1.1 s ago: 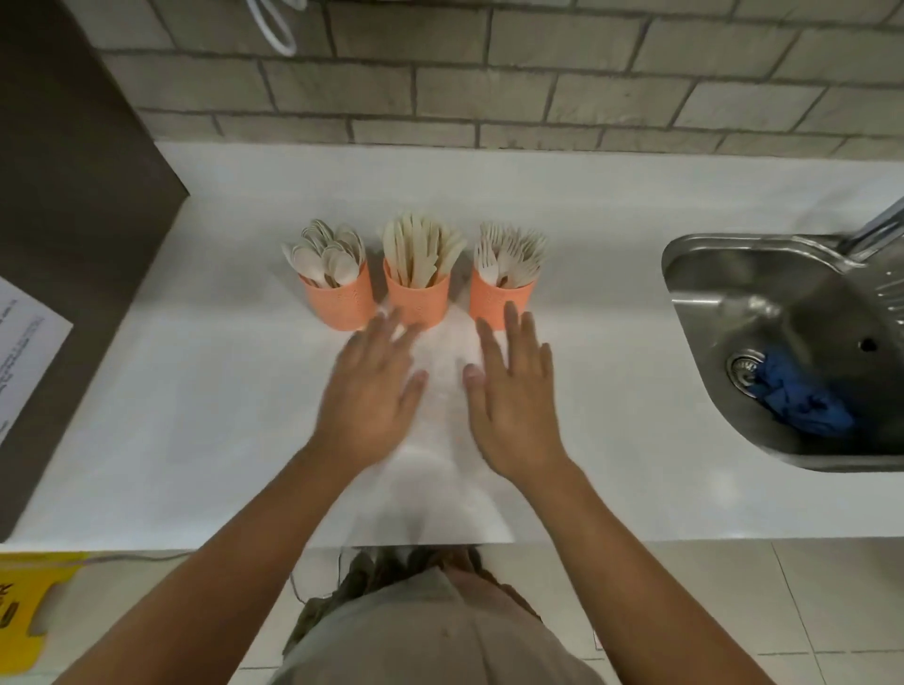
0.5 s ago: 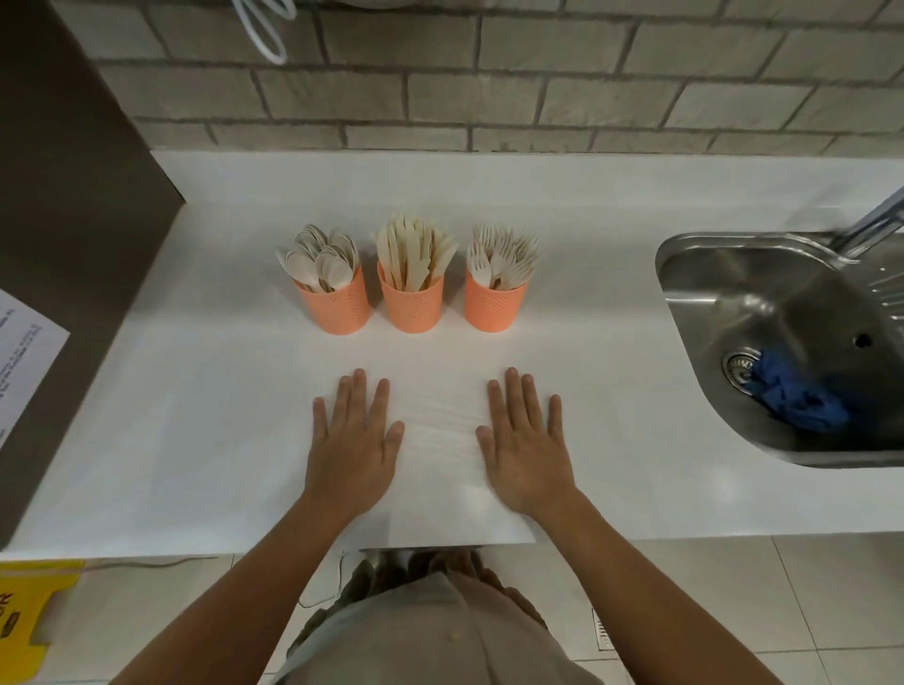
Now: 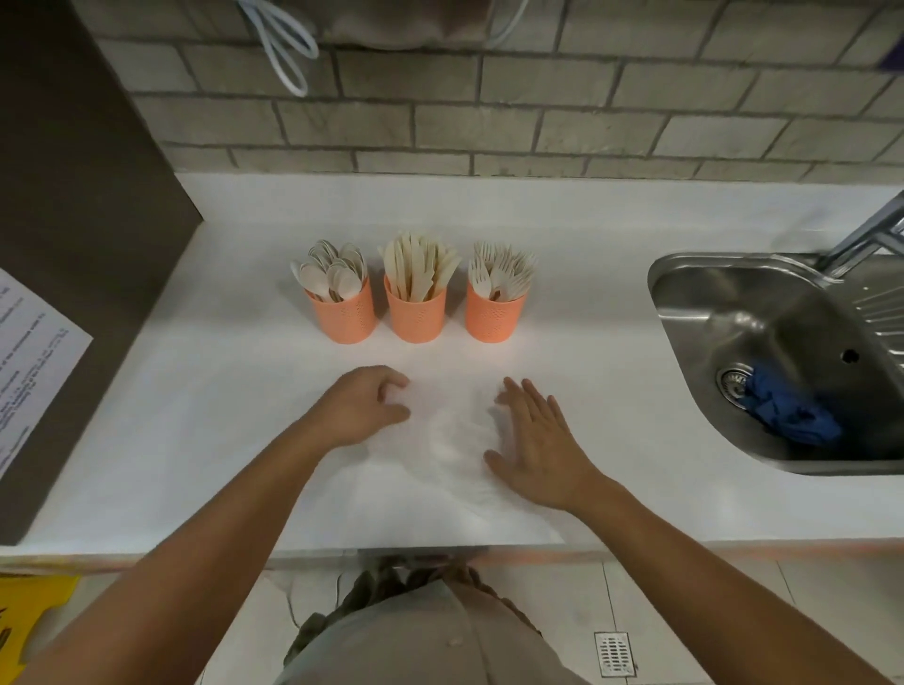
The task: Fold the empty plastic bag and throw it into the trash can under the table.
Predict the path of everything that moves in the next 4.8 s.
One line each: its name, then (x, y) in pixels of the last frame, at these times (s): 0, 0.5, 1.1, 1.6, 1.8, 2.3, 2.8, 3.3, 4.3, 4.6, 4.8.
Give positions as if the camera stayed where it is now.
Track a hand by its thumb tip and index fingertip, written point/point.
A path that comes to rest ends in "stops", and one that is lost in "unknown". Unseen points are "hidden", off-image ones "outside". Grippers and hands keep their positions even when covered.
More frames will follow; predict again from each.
translucent plastic bag: (445, 431) (480, 429) (507, 486) (502, 462) (492, 458) (442, 460) (359, 407) (402, 475) (502, 656) (481, 655) (470, 654)
left hand: (408, 415)/(407, 387) (488, 417)/(474, 422) (466, 425)/(486, 428) (498, 445)/(450, 387) (483, 451)/(481, 431) (419, 471)/(422, 455) (351, 423)/(361, 430) (360, 465)/(380, 472) (471, 684)/(475, 663) outside/(453, 660) (442, 675)/(429, 645)
right hand: (489, 451)/(495, 397) (502, 412)/(478, 411) (530, 467)/(532, 469) (520, 441)/(508, 413) (511, 455)/(496, 434) (464, 468)/(464, 449) (359, 435)/(351, 456) (432, 481)/(443, 430) (542, 684)/(542, 658) (520, 681)/(517, 661) outside/(517, 666)

